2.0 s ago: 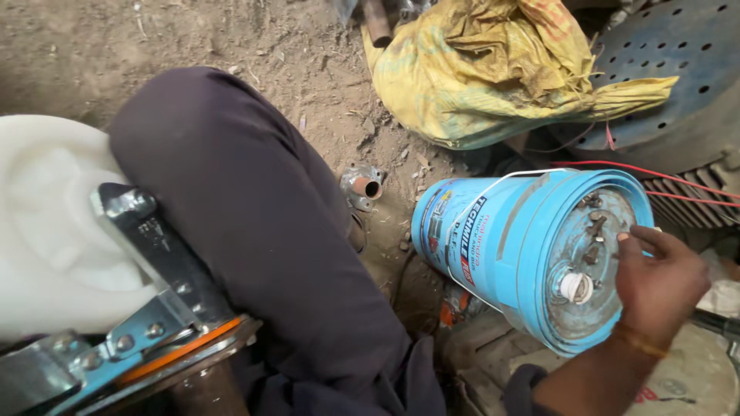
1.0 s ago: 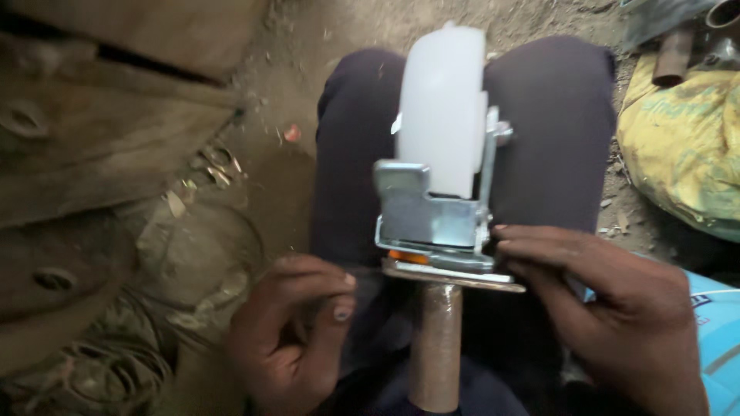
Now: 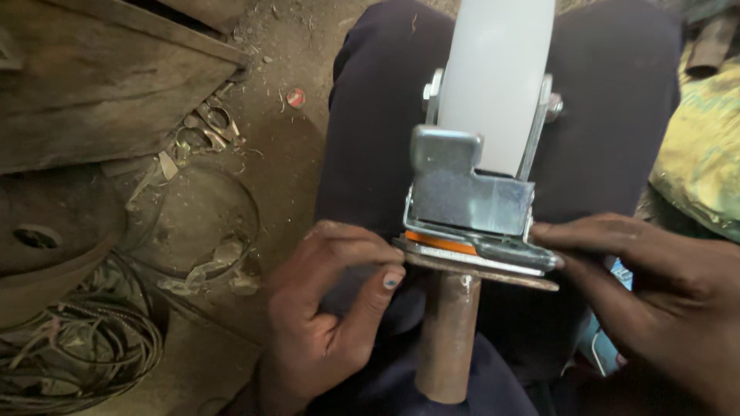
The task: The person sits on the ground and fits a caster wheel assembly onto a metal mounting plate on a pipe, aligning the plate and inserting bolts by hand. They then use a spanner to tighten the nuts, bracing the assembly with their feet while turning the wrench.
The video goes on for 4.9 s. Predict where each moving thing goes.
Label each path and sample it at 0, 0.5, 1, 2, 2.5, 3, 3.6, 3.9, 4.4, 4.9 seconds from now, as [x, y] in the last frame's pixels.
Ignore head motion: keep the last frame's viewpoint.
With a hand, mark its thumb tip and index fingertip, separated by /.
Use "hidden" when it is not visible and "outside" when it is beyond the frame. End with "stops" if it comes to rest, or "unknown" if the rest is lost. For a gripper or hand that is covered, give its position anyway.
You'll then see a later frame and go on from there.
white caster wheel with mounting plate and pipe: [476, 183] [469, 178] [458, 180] [389, 171] [387, 172] [440, 162] [400, 166] [392, 164] [387, 162] [435, 165]
steel hex bolt: [538, 233] [529, 251] [520, 268] hidden hidden [509, 259] [482, 279] [483, 286] [474, 274] [506, 258]
steel hex nut: hidden hidden hidden outside outside outside [469, 291] [471, 299] [464, 288] hidden
left hand: [394, 268]/[391, 257] [420, 278]/[398, 245] [483, 306]/[508, 263] [444, 279]/[460, 256] [440, 284]/[457, 251] [463, 298]/[494, 233] [456, 278]/[480, 239] [445, 279]/[474, 242] [447, 280]/[476, 238] [465, 285]/[490, 232]
right hand: [560, 257]/[547, 225] [543, 290]/[554, 243] [532, 286]/[570, 229] outside outside [658, 350]/[694, 334] [477, 317]/[501, 306] [466, 304]/[503, 303] [478, 328]/[492, 307] [498, 297]/[499, 277]

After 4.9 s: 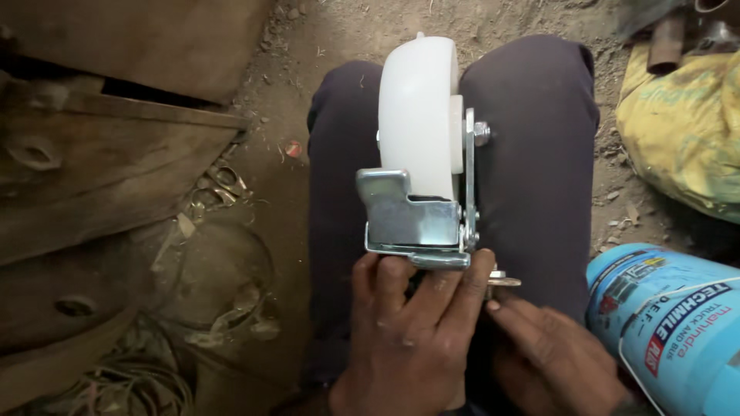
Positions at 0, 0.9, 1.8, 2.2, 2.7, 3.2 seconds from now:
left hand: [466, 305]/[479, 254] [467, 304]/[480, 255] [475, 306]/[487, 260] [478, 311]/[488, 259] [479, 308]/[490, 258] [483, 306]/[488, 259]
right hand: [503, 313]/[499, 294] [507, 346]/[495, 301] [495, 329]/[487, 329] [523, 316]/[526, 303] [491, 324]/[484, 313] [528, 320]/[503, 315]

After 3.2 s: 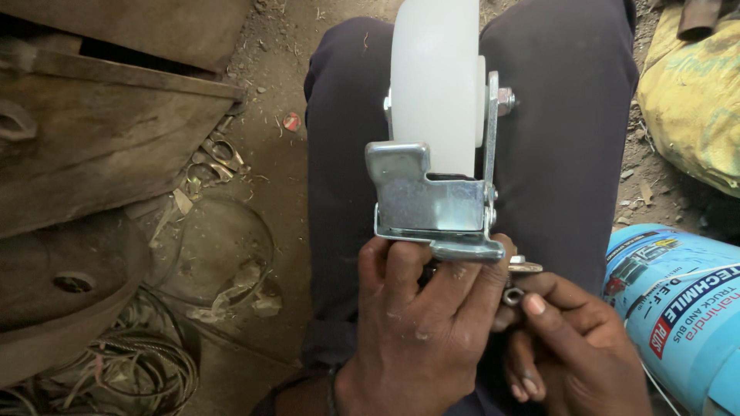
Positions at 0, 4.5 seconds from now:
white caster wheel with mounting plate and pipe: [432, 183] [408, 132]
left hand: [494, 287]/[500, 238] [460, 218]/[451, 190]
right hand: [535, 299]/[509, 294] [475, 214]/[475, 196]

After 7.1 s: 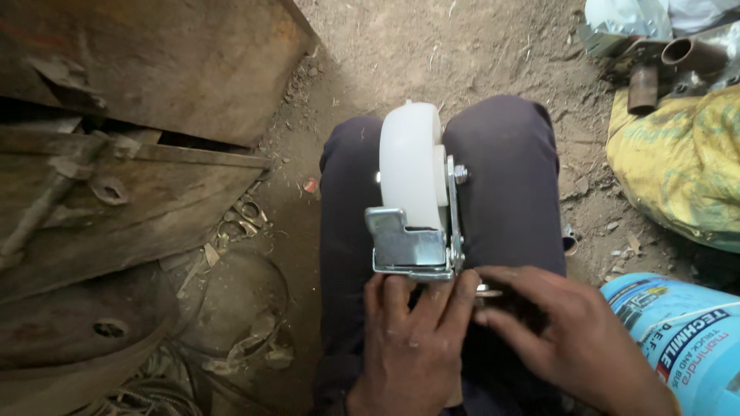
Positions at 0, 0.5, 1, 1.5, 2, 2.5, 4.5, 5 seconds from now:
white caster wheel with mounting plate and pipe: [414, 228] [414, 232] [413, 231] [412, 215] [399, 183] [398, 189] [388, 193] [400, 206]
left hand: [462, 314]/[471, 268] [464, 315]/[469, 272] [451, 326]/[456, 297] [436, 370]/[448, 358] [447, 337]/[357, 255] [415, 354]/[383, 271] [393, 335]/[365, 306] [413, 342]/[376, 319]
right hand: [487, 318]/[486, 271] [497, 314]/[489, 276] [490, 310]/[477, 274] [476, 286]/[465, 255] [461, 303]/[456, 269] [458, 265]/[459, 263] outside unknown

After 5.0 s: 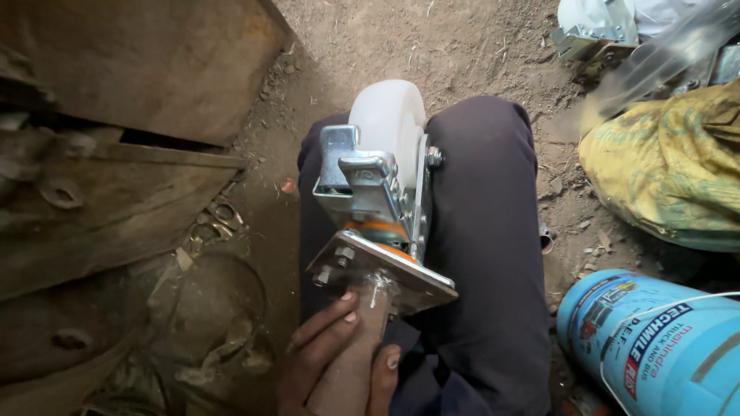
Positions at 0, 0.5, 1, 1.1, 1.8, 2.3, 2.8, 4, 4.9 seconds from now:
dark steel hex bolt: hidden hidden hidden hidden [437, 269] [442, 274] [439, 266] [454, 281] [433, 267]
left hand: [389, 347]/[351, 324] [372, 335]/[335, 312] [370, 343]/[336, 318] [368, 342]/[333, 317] [377, 350]/[343, 322] [397, 399]/[355, 321] [402, 392]/[356, 328] [401, 392]/[340, 317] [394, 361]/[356, 328]

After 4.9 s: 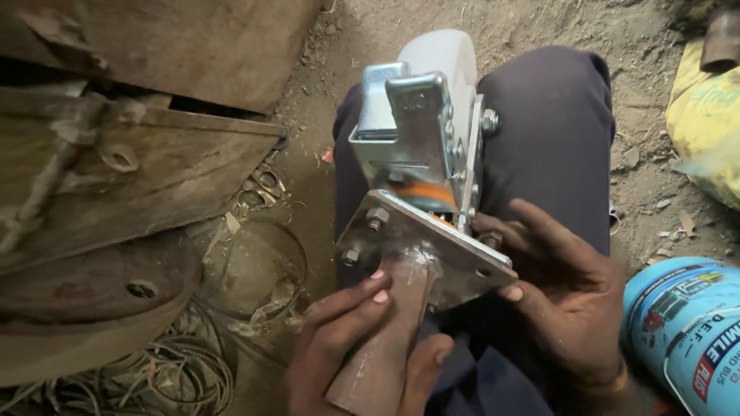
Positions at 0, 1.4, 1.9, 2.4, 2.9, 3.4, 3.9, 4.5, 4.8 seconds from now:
white caster wheel with mounting plate and pipe: [419, 171] [427, 185] [420, 203] [409, 199] [416, 206] [392, 195] [369, 182] [434, 194] [425, 198]
dark steel hex bolt: [490, 243] [489, 281] hidden hidden hidden hidden hidden [475, 292] [464, 296]
steel hex nut: hidden hidden hidden outside outside outside outside [510, 328] hidden
left hand: [445, 339]/[406, 301] [448, 347]/[408, 291] [469, 325]/[486, 274] [470, 292]/[475, 257] [486, 290]/[489, 267] [456, 291]/[472, 256] [369, 261]/[374, 246] [429, 276]/[438, 267] [490, 346]/[486, 335]
right hand: [498, 282]/[513, 202] [501, 284]/[519, 250] [512, 281]/[511, 234] outside outside outside [481, 380]/[483, 352] [504, 328]/[495, 309] [497, 338]/[489, 315]

